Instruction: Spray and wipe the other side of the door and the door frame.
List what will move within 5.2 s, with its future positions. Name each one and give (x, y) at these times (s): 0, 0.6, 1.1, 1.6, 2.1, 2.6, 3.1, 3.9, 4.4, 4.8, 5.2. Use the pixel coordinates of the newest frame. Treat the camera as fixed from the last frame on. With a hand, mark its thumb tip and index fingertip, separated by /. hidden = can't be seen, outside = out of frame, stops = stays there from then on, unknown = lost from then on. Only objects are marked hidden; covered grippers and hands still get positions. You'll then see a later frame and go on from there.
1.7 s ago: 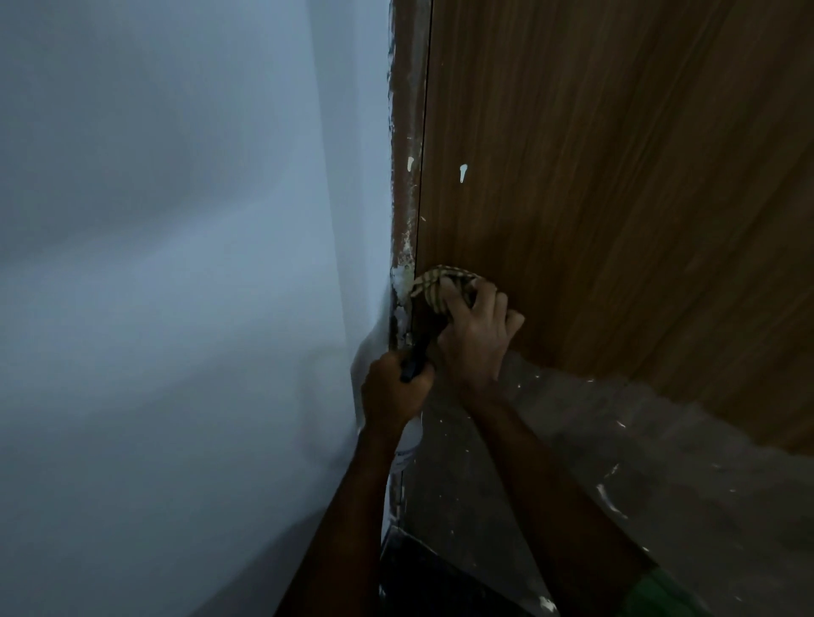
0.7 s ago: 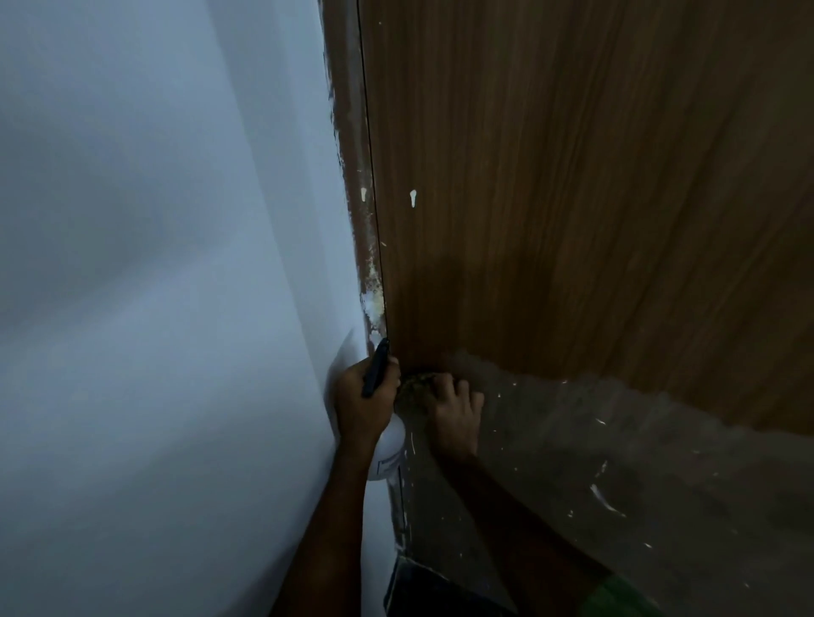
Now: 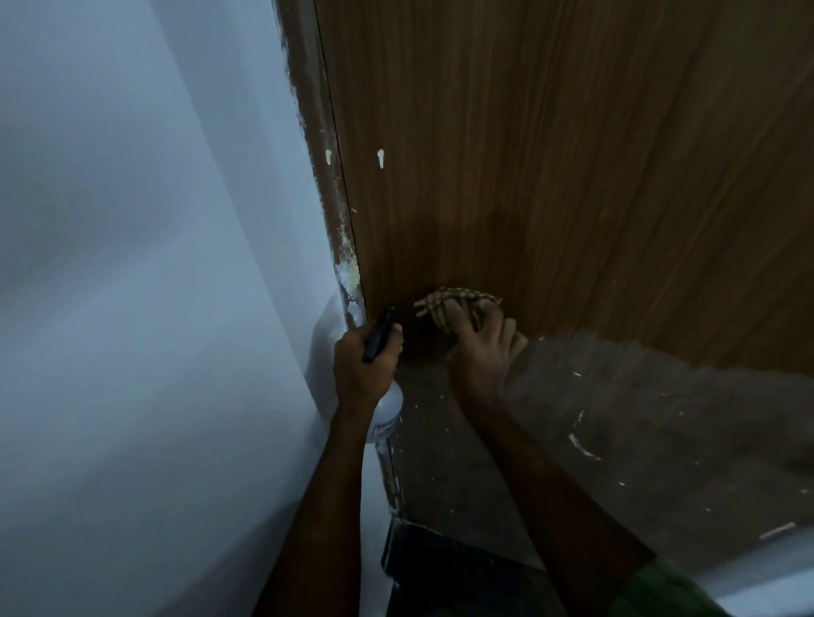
white spray bottle with black nozzle: (382, 388) (426, 386) (461, 387) (491, 389) (517, 391) (549, 397) (608, 411) (683, 433) (711, 433) (750, 435) (770, 453)
brown checked cloth: (455, 308) (484, 372) (517, 382) (548, 368) (587, 363) (620, 360) (683, 346) (714, 399) (789, 387) (810, 404) outside
left hand: (396, 325)/(397, 338) (451, 322)/(445, 344) (490, 329)/(482, 351) (523, 333)/(513, 352) (552, 333)/(538, 354) (579, 337)/(564, 358) (641, 348)/(618, 372) (721, 367)/(690, 392) (755, 366)/(720, 392) (806, 376)/(766, 397) outside
right hand: (469, 335)/(462, 303) (490, 399)/(481, 369) (527, 414)/(521, 379) (543, 389)/(548, 362) (591, 379)/(590, 357) (624, 378)/(627, 358) (697, 371)/(696, 346) (716, 419)/(714, 390) (805, 410)/(797, 384) (808, 424)/outside outside

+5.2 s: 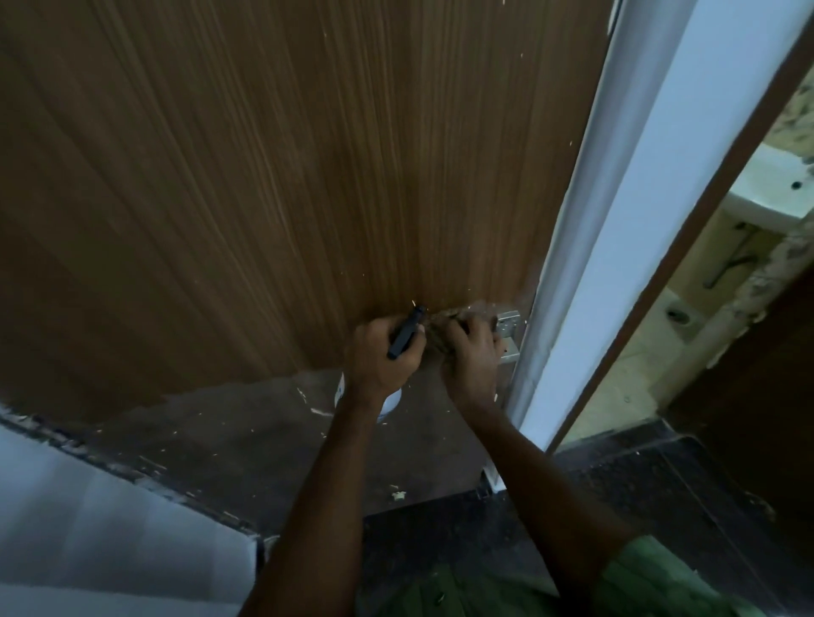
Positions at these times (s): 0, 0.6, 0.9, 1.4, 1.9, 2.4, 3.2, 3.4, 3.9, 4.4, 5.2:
white spray bottle with black nozzle: (382, 378) (400, 387) (418, 375) (447, 372) (441, 415) (454, 419) (440, 413) (449, 410) (464, 409) (467, 413) (431, 434)
brown checked cloth: (457, 327) (476, 320) (493, 278) (516, 309) (523, 312) (523, 337) (496, 357) (485, 360) (498, 351) (529, 338) (513, 317)
left hand: (418, 325)/(407, 350) (445, 343)/(431, 362) (454, 327)/(441, 348) (485, 323)/(471, 345) (503, 380)/(492, 392) (493, 370)/(487, 392) (450, 357)/(447, 386) (460, 356)/(457, 381) (483, 352)/(476, 379) (493, 361)/(481, 385) (477, 387)/(470, 405)
right hand: (453, 345)/(446, 323) (471, 334)/(470, 320) (494, 294)/(499, 283) (519, 315)/(521, 301) (538, 329)/(529, 301) (532, 352)/(531, 335) (507, 372)/(501, 354) (485, 384)/(474, 360) (495, 369)/(489, 350) (524, 346)/(529, 330) (514, 335)/(521, 305)

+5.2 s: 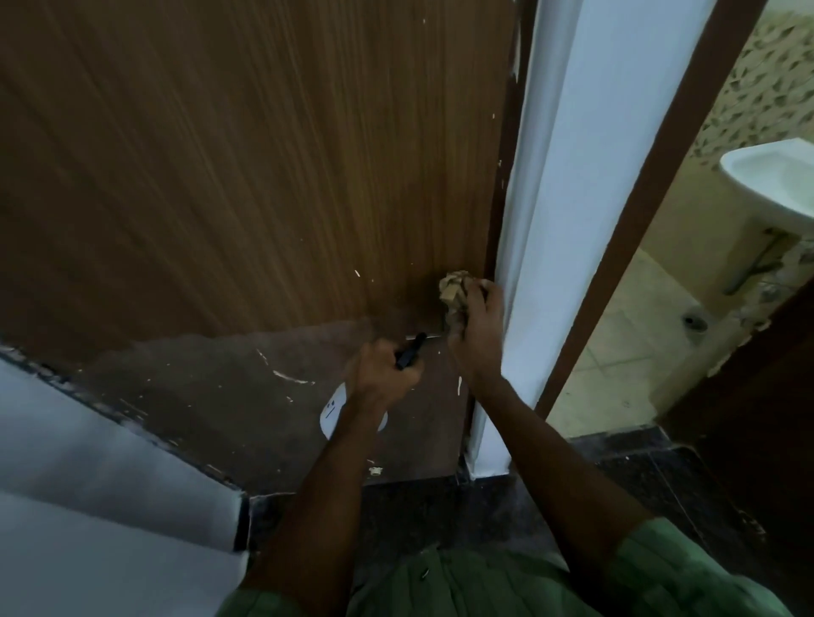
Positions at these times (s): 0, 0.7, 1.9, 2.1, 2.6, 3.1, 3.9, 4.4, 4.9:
white spray bottle with black nozzle: (362, 398) (346, 386) (327, 405) (343, 416) (367, 401) (373, 404) (366, 400) (369, 393) (379, 397)
brown checked cloth: (457, 294) (402, 317) (379, 346) (425, 345) (428, 338) (422, 355) (419, 373) (431, 360) (449, 387)
left hand: (416, 359)/(403, 374) (374, 332)/(362, 357) (359, 359)/(348, 381) (374, 359)/(358, 389) (397, 349)/(385, 370) (396, 351)/(392, 368) (397, 346)/(390, 366) (402, 343)/(397, 361) (410, 346)/(401, 371)
right hand: (456, 311)/(466, 282) (398, 335)/(404, 314) (389, 365)/(393, 333) (425, 355)/(437, 331) (425, 358)/(424, 337) (412, 385)/(407, 359) (423, 397)/(412, 367) (431, 376)/(423, 355) (486, 363)/(447, 361)

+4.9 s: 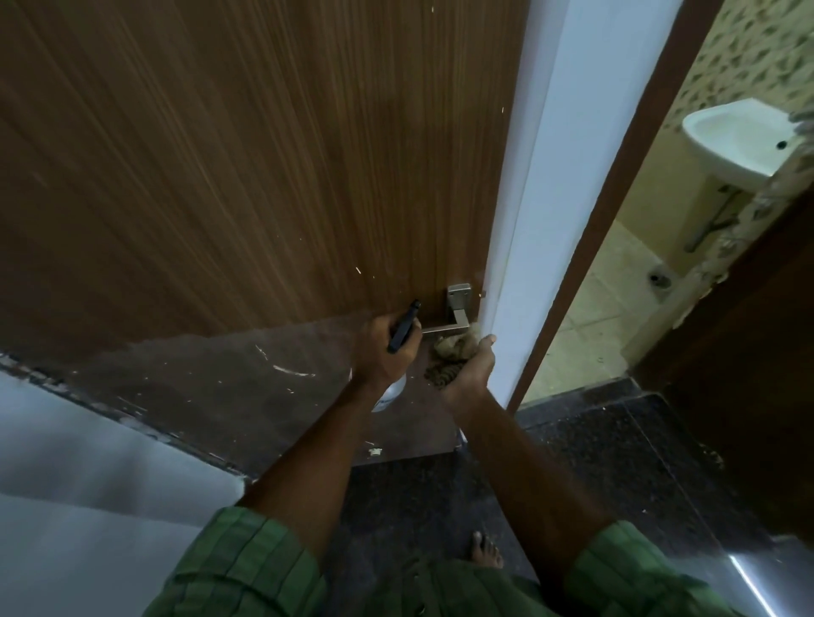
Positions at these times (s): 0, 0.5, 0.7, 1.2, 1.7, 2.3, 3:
white spray bottle with black nozzle: (389, 370) (385, 360) (388, 358) (395, 353) (398, 362) (403, 365) (420, 386)
brown checked cloth: (452, 356) (433, 338) (468, 342) (471, 308) (455, 300) (451, 291) (467, 325)
left hand: (414, 321)/(408, 345) (416, 315)/(411, 334) (415, 314)/(411, 332) (432, 316)/(429, 329) (436, 330)/(435, 336) (438, 333)/(438, 335) (446, 346)/(440, 365)
right hand: (484, 331)/(448, 332) (443, 325)/(426, 325) (482, 330)/(466, 327) (473, 313)/(473, 302) (448, 293)/(456, 285) (460, 291)/(455, 282) (467, 328)/(473, 318)

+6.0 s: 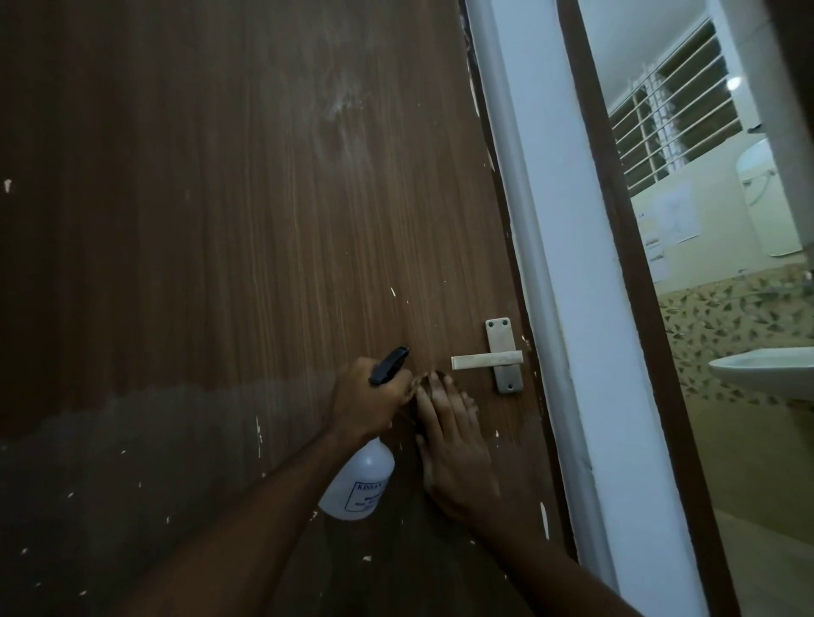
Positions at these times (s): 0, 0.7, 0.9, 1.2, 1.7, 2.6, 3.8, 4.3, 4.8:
white spray bottle with black nozzle: (362, 453) (420, 485) (437, 482) (465, 494) (468, 505) (302, 548) (151, 552) (77, 579) (41, 586)
brown checked cloth: (426, 392) (487, 410) (506, 429) (524, 362) (503, 438) (392, 350) (259, 426) (240, 359) (189, 413)
left hand: (404, 370)/(397, 396) (459, 408)/(452, 432) (473, 406)/(463, 430) (497, 415)/(487, 440) (496, 417)/(488, 444) (359, 446)/(350, 466) (220, 453)/(203, 477) (163, 468)/(136, 501) (140, 463)/(109, 497)
right hand: (422, 433)/(428, 381) (503, 428)/(496, 398) (522, 455)/(508, 418) (534, 369)/(530, 340) (505, 464)/(494, 440) (405, 379)/(387, 342) (293, 437)/(245, 417) (266, 393)/(230, 359) (205, 446)/(168, 410)

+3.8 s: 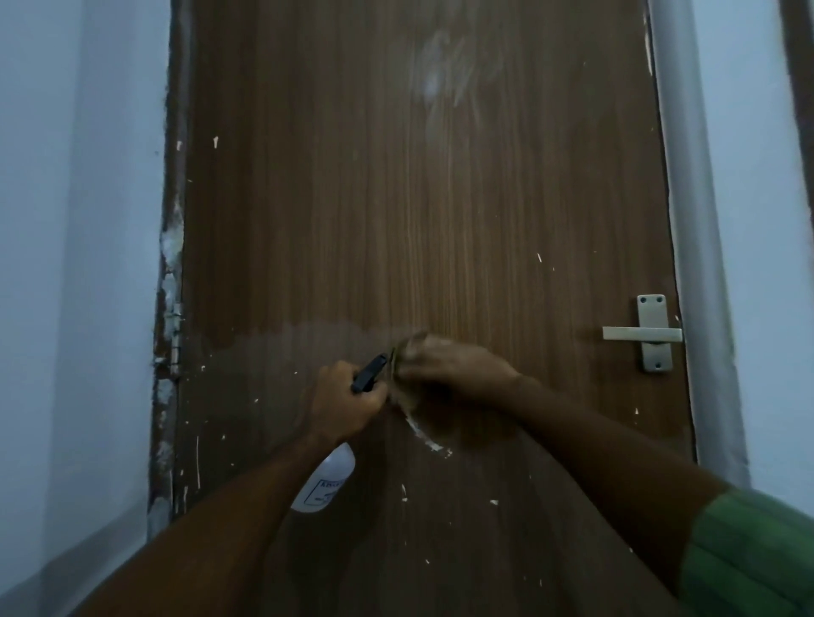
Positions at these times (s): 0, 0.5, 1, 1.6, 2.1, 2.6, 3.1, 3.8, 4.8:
white spray bottle with black nozzle: (331, 454) (282, 463) (259, 462) (215, 458) (168, 469) (134, 500) (112, 474) (111, 474) (112, 590)
brown checked cloth: (408, 369) (396, 307) (351, 348) (296, 389) (287, 295) (241, 307) (202, 323) (180, 429) (199, 450)
left hand: (379, 385)/(370, 402) (337, 389)/(321, 412) (320, 383)/(302, 405) (283, 378)/(265, 400) (234, 381)/(216, 402) (205, 406)/(187, 415) (173, 381)/(172, 404) (142, 382)/(153, 401) (174, 477)/(173, 499)
right hand: (435, 383)/(398, 358) (415, 340)/(388, 306) (360, 379)/(337, 343) (315, 393)/(276, 378) (301, 328)/(282, 299) (258, 325)/(228, 294) (210, 345)/(194, 325) (203, 453)/(163, 440) (203, 504)/(173, 480)

